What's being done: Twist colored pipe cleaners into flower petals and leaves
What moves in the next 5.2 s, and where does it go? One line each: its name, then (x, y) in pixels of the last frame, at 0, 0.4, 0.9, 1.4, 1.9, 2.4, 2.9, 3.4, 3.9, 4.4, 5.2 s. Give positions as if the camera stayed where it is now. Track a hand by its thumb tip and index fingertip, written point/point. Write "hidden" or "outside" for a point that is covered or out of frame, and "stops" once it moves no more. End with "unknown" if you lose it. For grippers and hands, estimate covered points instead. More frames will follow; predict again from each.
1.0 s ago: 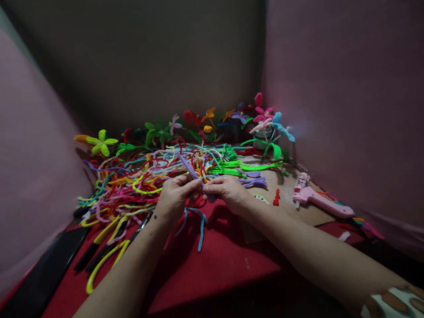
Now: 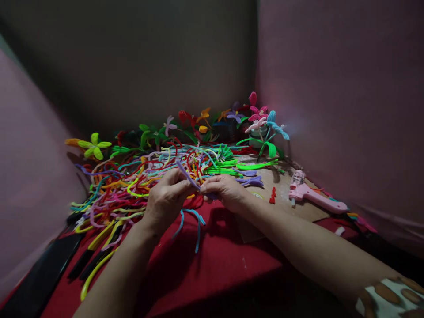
lavender pipe cleaner petal: (191, 180) (190, 182) (185, 204) (196, 178) (197, 172) (206, 182) (197, 191) (195, 197) (199, 194) (199, 192) (196, 195)
left hand: (196, 188)/(198, 190) (196, 198)/(194, 203) (191, 185)/(191, 181) (198, 190)/(193, 197) (196, 185)/(197, 189) (197, 190)/(194, 198) (196, 189)/(193, 197) (199, 185)/(196, 193) (198, 184)/(197, 190) (201, 186)/(200, 195) (199, 185)/(194, 198)
right hand: (202, 191)/(203, 194) (200, 197)/(202, 203) (201, 186)/(199, 191) (202, 192)/(202, 201) (201, 188)/(203, 194) (201, 192)/(200, 199) (198, 191)/(198, 194) (198, 194)/(204, 195) (195, 197)/(198, 200) (194, 198)/(198, 203) (194, 198)/(199, 208)

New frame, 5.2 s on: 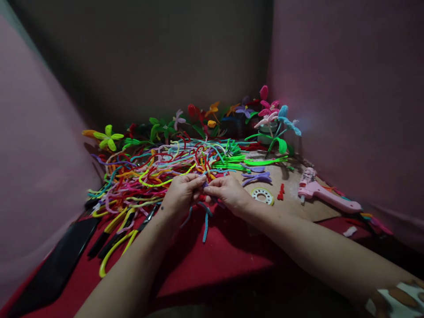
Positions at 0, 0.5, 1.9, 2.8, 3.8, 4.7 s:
lavender pipe cleaner petal: (205, 186) (205, 188) (209, 191) (222, 173) (214, 177) (211, 176)
left hand: (208, 177)/(203, 189) (207, 175)/(200, 184) (212, 178)/(209, 186) (215, 187)/(222, 184) (212, 180)/(211, 179) (212, 187)/(214, 186)
right hand: (203, 190)/(208, 199) (203, 193)/(206, 200) (206, 190)/(208, 195) (217, 172)/(219, 173) (213, 181)/(218, 186) (212, 185)/(213, 189)

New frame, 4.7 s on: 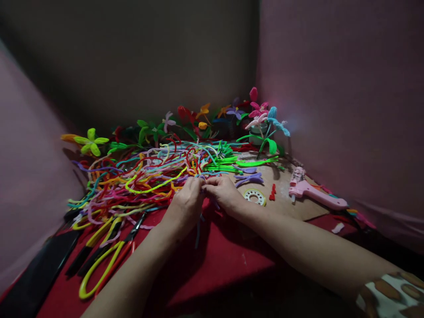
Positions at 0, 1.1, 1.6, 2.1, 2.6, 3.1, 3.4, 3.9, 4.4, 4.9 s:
left hand: (204, 191)/(206, 190) (204, 188)/(202, 179) (213, 196)/(209, 178) (205, 183)/(208, 177) (211, 190)/(207, 179) (209, 193)/(208, 187) (207, 188)/(206, 196) (207, 191)/(205, 195) (206, 187)/(206, 192) (198, 181)/(199, 185)
right hand: (204, 189)/(204, 193) (201, 182)/(198, 182) (200, 184)/(205, 188) (203, 181)/(205, 182) (204, 184)/(207, 185) (205, 184)/(208, 185) (205, 180)/(205, 184) (208, 174)/(205, 177) (206, 174)/(205, 179) (197, 195)/(204, 198)

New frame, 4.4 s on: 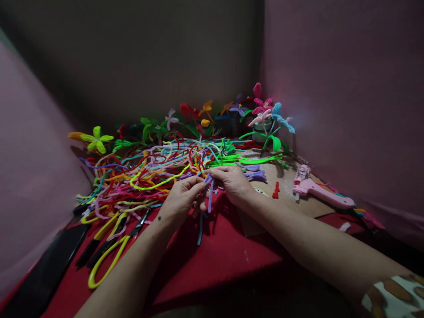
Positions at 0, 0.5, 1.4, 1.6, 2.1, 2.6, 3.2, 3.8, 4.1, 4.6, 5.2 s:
lavender pipe cleaner petal: (209, 181) (201, 174) (199, 175) (199, 175) (199, 175) (200, 174) (201, 175) (210, 181) (209, 187) (208, 186) (210, 182)
left hand: (208, 184)/(208, 190) (200, 178)/(201, 183) (200, 184)/(196, 192) (198, 185)/(195, 192) (198, 185)/(195, 193) (201, 184)/(196, 193) (202, 185)/(201, 191) (206, 187)/(205, 192) (206, 184)/(203, 191) (199, 186)/(192, 193) (211, 188)/(208, 195)
right hand: (208, 171)/(208, 176) (199, 192)/(207, 196) (207, 178)/(205, 181) (209, 180)/(206, 184) (206, 179)/(205, 182) (207, 179)/(207, 186) (206, 178)/(206, 183) (207, 169)/(206, 176) (204, 177)/(205, 178) (206, 173)/(204, 176) (208, 171)/(209, 177)

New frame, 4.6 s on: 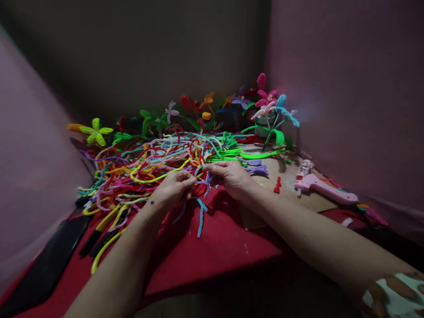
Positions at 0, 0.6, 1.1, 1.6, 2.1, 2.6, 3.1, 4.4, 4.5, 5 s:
lavender pipe cleaner petal: (209, 179) (211, 175) (208, 174) (207, 175) (206, 174) (207, 174) (205, 173) (196, 185) stops
left hand: (199, 179)/(192, 187) (211, 181)/(208, 189) (208, 181)/(204, 189) (207, 182)/(202, 190) (206, 182)/(202, 190) (209, 181)/(205, 190) (208, 181)/(205, 189) (198, 174)/(195, 179) (198, 173)/(196, 180) (199, 174)/(196, 184)
right hand: (206, 167)/(205, 170) (208, 164)/(209, 171) (209, 161)/(208, 170) (209, 166)/(212, 173) (208, 162)/(208, 175) (206, 165)/(208, 176) (205, 169)/(207, 176) (193, 185)/(199, 196) (194, 187)/(199, 195) (195, 187)/(199, 195)

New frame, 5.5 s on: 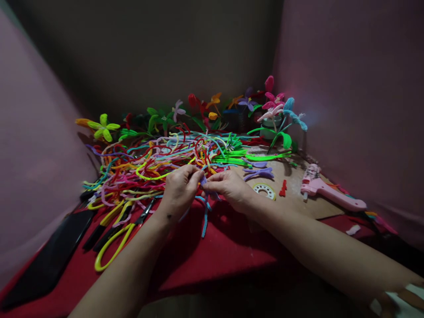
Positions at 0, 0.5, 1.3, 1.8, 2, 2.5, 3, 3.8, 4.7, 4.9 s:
lavender pipe cleaner petal: (203, 181) (210, 169) (211, 169) (213, 170) (215, 170) (213, 170) (213, 171) (211, 167) (206, 174) (204, 174)
left hand: (203, 173)/(204, 179) (214, 178)/(211, 178) (214, 176)/(213, 182) (209, 179)/(212, 180) (211, 181)/(213, 182) (212, 176)/(212, 181) (213, 178)/(211, 181) (208, 173)/(207, 172) (208, 175)/(210, 178) (206, 173)/(206, 176)
right hand: (204, 187)/(205, 195) (210, 175)/(213, 183) (214, 174)/(211, 177) (215, 176)/(214, 182) (216, 176)/(216, 181) (216, 176)/(216, 179) (214, 177)/(212, 180) (210, 173)/(216, 179) (202, 181)/(214, 193) (200, 180)/(210, 195)

